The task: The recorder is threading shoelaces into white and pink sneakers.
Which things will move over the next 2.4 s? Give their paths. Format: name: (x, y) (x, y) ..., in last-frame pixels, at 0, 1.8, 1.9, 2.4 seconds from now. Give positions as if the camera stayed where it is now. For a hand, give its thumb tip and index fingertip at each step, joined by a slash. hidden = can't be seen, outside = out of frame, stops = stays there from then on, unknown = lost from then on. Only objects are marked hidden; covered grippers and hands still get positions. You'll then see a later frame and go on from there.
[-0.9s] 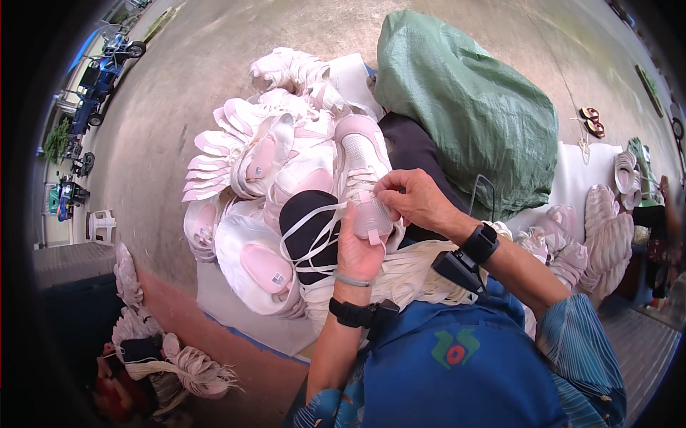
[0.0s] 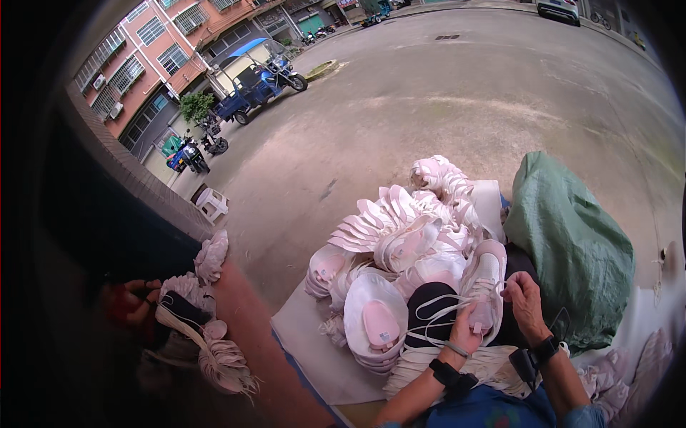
white shoelace: (439, 314) (432, 327) stops
right hand: (509, 283)/(507, 287) (480, 303)/(483, 300) (479, 302)/(482, 300) (482, 300)/(486, 296)

